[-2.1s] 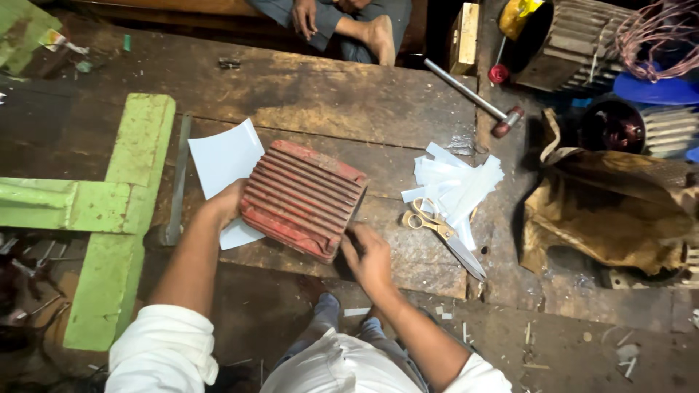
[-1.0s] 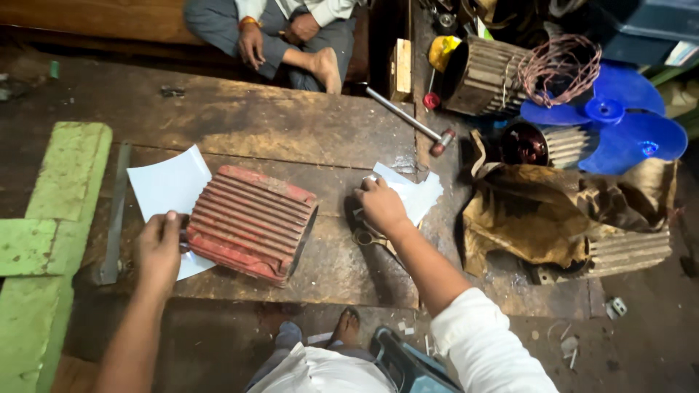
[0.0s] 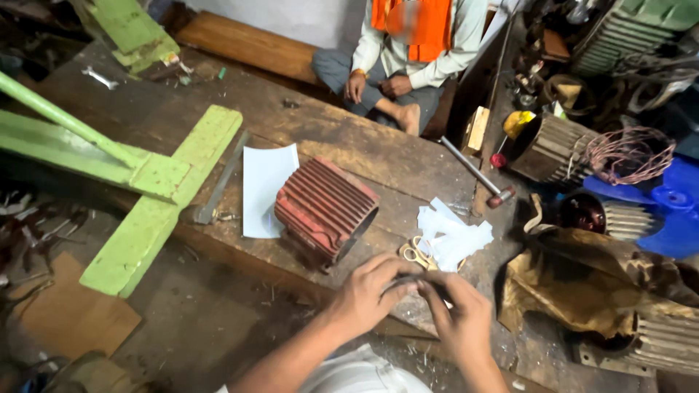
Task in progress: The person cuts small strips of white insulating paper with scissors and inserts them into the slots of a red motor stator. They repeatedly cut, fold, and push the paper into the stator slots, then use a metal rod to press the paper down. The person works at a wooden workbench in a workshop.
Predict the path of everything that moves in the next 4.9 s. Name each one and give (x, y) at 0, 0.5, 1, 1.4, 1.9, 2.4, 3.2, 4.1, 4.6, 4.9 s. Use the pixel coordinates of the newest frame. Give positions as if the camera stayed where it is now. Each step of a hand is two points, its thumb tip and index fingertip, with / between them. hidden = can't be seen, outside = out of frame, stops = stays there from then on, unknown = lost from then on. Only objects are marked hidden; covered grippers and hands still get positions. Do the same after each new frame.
brass-handled scissors: (427, 263) (427, 263) (427, 263) (427, 263) (427, 263) (427, 263) (427, 263) (431, 261) (442, 301) (442, 297)
white insulating paper strip: (406, 281) (413, 289) (391, 269) (367, 309) (373, 291) (368, 292) (368, 300) (377, 260) (383, 264) (384, 265)
left hand: (412, 286)/(412, 269) (404, 288)/(407, 280) (372, 267)/(377, 258) (372, 286)/(369, 280) (368, 300)/(374, 268) (356, 287)/(360, 280) (372, 282)/(374, 277) (402, 284)/(408, 278) (398, 300)/(407, 284) (393, 303)/(406, 282)
right hand: (423, 288)/(427, 280) (422, 303)/(424, 292) (398, 281)/(401, 273) (392, 300)/(395, 291) (385, 297)/(389, 284) (378, 304)/(383, 292) (390, 296)/(390, 289) (428, 266)/(441, 246) (422, 279)/(423, 269) (415, 278)/(421, 273)

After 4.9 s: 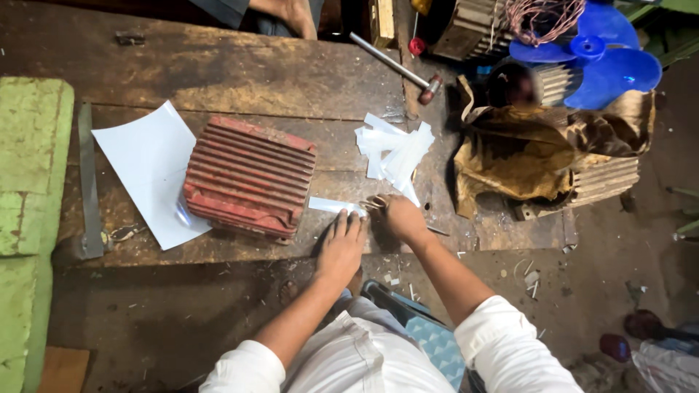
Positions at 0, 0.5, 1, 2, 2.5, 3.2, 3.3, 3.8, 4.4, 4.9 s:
brass-handled scissors: (402, 216) (397, 210) (407, 221) (413, 227) (396, 226) (396, 233) (399, 232) (397, 207) (387, 202) (387, 202)
white insulating paper strip: (335, 206) (334, 206) (378, 232) (330, 183) (333, 209) (333, 209) (333, 208) (333, 205) (334, 200) (320, 193)
left hand: (357, 239)/(363, 214) (360, 231)/(366, 219) (382, 274)/(388, 266) (366, 201)/(368, 195) (353, 240)/(360, 216) (353, 237)/(358, 222) (354, 237)/(357, 226) (350, 203)/(356, 191) (305, 186)/(301, 179) (260, 150)/(242, 124)
right hand: (370, 208)/(374, 200) (376, 202)/(375, 191) (381, 209)/(378, 203) (393, 202)/(399, 205) (369, 213)/(376, 206) (377, 221)/(372, 210) (378, 218)/(374, 207) (371, 199)/(381, 176) (331, 211)/(334, 190) (297, 187)/(298, 178)

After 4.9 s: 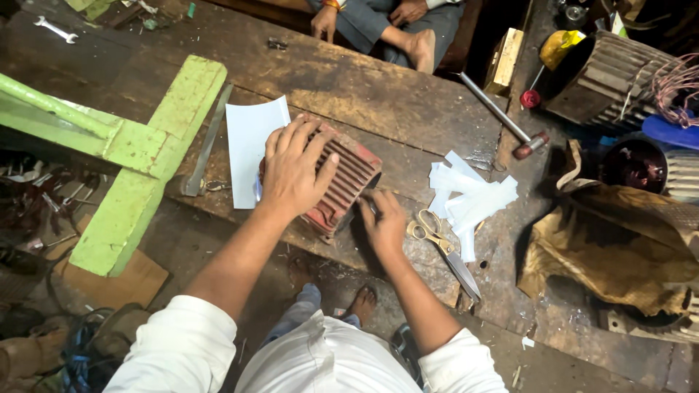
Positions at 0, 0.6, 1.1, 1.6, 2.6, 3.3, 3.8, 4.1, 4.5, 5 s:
red finned motor stator: (322, 177) (320, 178) (321, 178) (321, 179) (329, 176) (362, 198) (362, 200) (366, 202) (348, 205) (320, 190)
white insulating paper strip: (377, 213) (369, 203) (368, 203) (366, 203) hidden hidden hidden hidden hidden hidden
left hand: (334, 157)/(328, 131) (334, 156)/(329, 132) (334, 155)/(328, 131) (333, 156)/(327, 130) (307, 204)/(278, 158) (305, 191)/(307, 180) (308, 199)/(313, 183) (311, 206)/(313, 185) (283, 184)/(285, 166) (367, 227)/(360, 183)
right hand: (361, 201)/(364, 194) (366, 212)/(371, 194) (363, 207)/(368, 192) (365, 212)/(370, 197) (373, 199)/(371, 187) (390, 236)/(398, 212) (397, 233)/(397, 215) (412, 225)/(414, 209) (416, 222)/(420, 213) (464, 224)/(487, 211)

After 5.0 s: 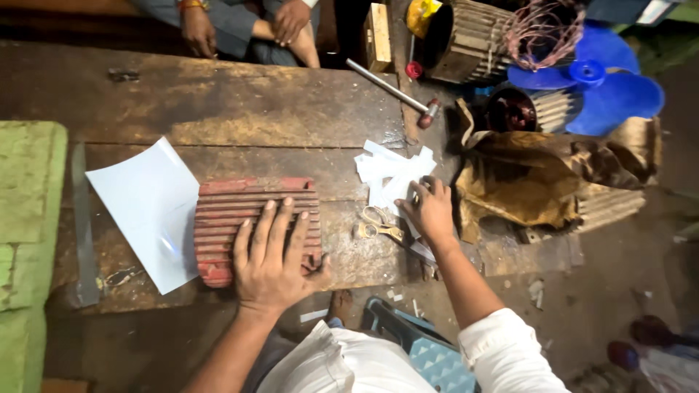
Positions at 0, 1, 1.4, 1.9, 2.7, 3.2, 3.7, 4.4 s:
red finned motor stator: (258, 231) (238, 220) stops
white insulating paper strip: (415, 210) (391, 255) (388, 282) (384, 277) (339, 304) (348, 273) stops
left hand: (325, 251)/(300, 210) (387, 266)/(383, 253) (377, 285)/(378, 273) (372, 278)/(374, 267) (336, 286)/(333, 276) (345, 304)/(339, 270) (335, 293)/(334, 279) (339, 278)/(337, 269)
right hand: (397, 201)/(412, 182) (397, 255)/(401, 245) (403, 294)/(400, 281) (394, 292)/(395, 281) (359, 272)/(361, 261) (364, 268)/(365, 261) (371, 258)/(374, 252) (361, 273)/(365, 266)

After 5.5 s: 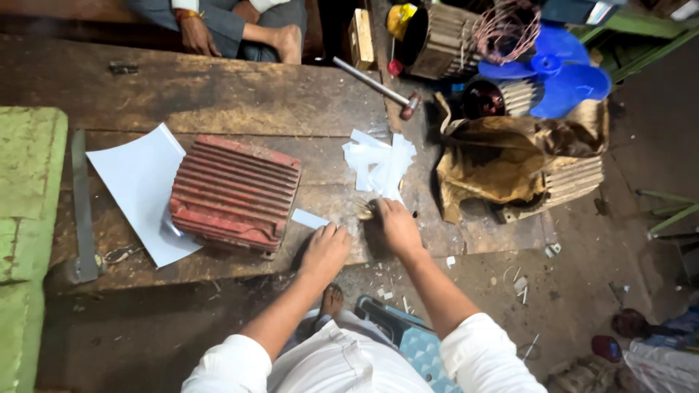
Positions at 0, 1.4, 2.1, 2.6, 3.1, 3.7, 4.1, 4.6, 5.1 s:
brass-handled scissors: (384, 219) (384, 243) (390, 246) (382, 245) (385, 242) (388, 209) (397, 197) stops
white insulating paper strip: (312, 221) (333, 210) (314, 199) (322, 225) (323, 224) (333, 213) (343, 203) (284, 221) (285, 220)
left hand: (343, 245)/(345, 239) (349, 247)/(360, 238) (353, 218)/(355, 211) (344, 255)/(347, 240) (344, 253)/(350, 234) (341, 223)/(346, 209) (330, 199)/(330, 190) (242, 160)/(219, 138) (238, 165)/(220, 144)
right hand: (373, 215)/(374, 197) (358, 224)/(358, 232) (376, 222)/(379, 218) (362, 229)/(359, 217) (360, 233)/(358, 222) (367, 208)/(375, 188) (337, 212)/(342, 185) (280, 222)/(278, 215) (266, 220)/(266, 216)

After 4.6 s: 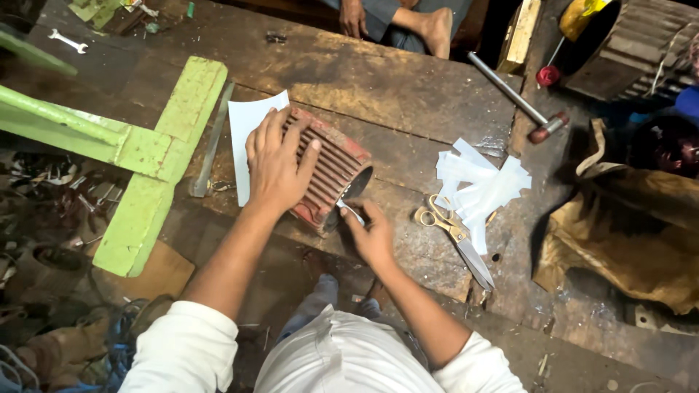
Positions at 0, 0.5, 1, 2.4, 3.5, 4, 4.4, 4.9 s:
white insulating paper strip: hidden hidden hidden hidden (502, 203) (404, 233) (384, 249) (362, 233)
left hand: (318, 141)/(306, 116) (315, 145)/(308, 121) (315, 146)/(306, 124) (263, 145)/(273, 139) (242, 162)/(232, 150) (396, 242)/(399, 218) (378, 247)/(384, 236) (346, 239)/(347, 227)
right hand: (345, 210)/(347, 203) (337, 203)/(339, 199) (347, 215)/(350, 208) (341, 206)/(355, 198) (506, 207)/(506, 193) (429, 236)/(434, 226) (393, 271)/(396, 252) (375, 244)/(378, 236)

